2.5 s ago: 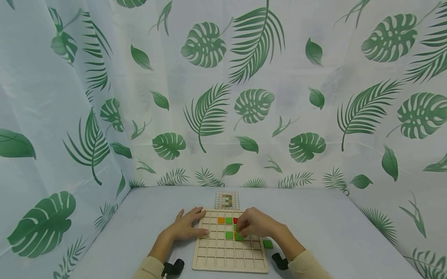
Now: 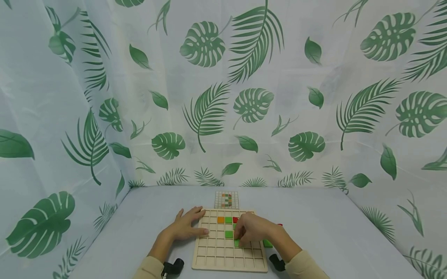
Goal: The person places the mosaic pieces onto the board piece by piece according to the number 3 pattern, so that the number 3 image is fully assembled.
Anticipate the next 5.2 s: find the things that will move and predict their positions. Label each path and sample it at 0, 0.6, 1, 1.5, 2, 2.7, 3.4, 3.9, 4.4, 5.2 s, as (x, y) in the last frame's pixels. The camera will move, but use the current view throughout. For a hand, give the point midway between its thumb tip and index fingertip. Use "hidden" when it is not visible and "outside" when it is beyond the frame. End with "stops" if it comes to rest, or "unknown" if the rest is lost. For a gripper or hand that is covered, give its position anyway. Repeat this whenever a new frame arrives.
right hand: (244, 243) (245, 243) (243, 236) (246, 218) (253, 213) (260, 212) (271, 216) (276, 218) (280, 221) (283, 227)

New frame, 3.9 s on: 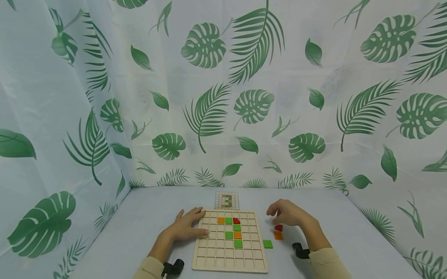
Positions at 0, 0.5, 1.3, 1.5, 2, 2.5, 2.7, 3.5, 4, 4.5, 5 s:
red quarter-circle mosaic tile: (279, 228) (279, 228) (277, 228) (276, 227) (277, 228) (277, 227) (276, 227) (274, 224) (272, 220) (266, 219) (258, 220)
right hand: (276, 219) (280, 222) (283, 228) (284, 228) (284, 228) (284, 228) (283, 228) (281, 224) (278, 221) (270, 216) (263, 218)

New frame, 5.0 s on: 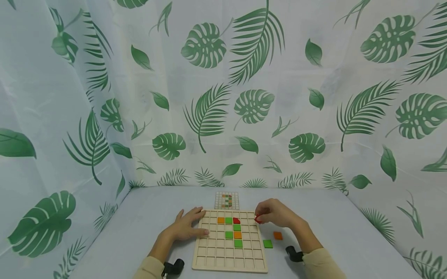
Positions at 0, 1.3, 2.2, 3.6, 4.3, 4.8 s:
red quarter-circle mosaic tile: (258, 219) (250, 227) (243, 235) (240, 248) (240, 251) (240, 252)
right hand: (263, 217) (255, 223) (249, 232) (245, 245) (245, 247) (246, 250)

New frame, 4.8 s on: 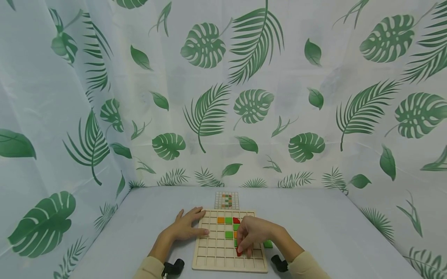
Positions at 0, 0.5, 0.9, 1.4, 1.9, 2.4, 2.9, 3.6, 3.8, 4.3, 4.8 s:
right hand: (246, 250) (247, 250) (246, 250) (246, 250) (248, 233) (260, 223) (266, 229) (274, 242) stops

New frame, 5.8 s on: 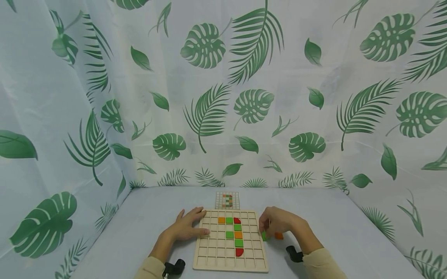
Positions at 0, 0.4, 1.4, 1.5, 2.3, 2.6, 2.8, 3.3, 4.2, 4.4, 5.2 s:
green square mosaic tile: (265, 236) (260, 228) (242, 223) (239, 224) (233, 232) (232, 236) (231, 240) (231, 245) (230, 251) stops
right hand: (271, 235) (264, 226) (247, 222) (246, 222) (239, 229) (237, 234) (236, 236) (236, 242) (235, 247) (235, 248) (236, 251)

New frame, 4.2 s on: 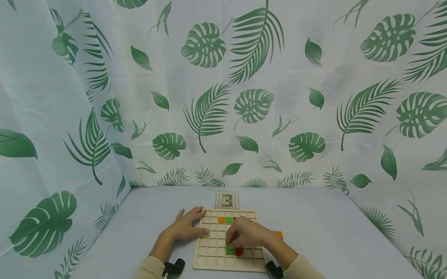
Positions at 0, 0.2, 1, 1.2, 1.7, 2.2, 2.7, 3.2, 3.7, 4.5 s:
right hand: (235, 246) (235, 247) (236, 251) (236, 251) (237, 251) (238, 232) (247, 221) (254, 218) (259, 215) (267, 219)

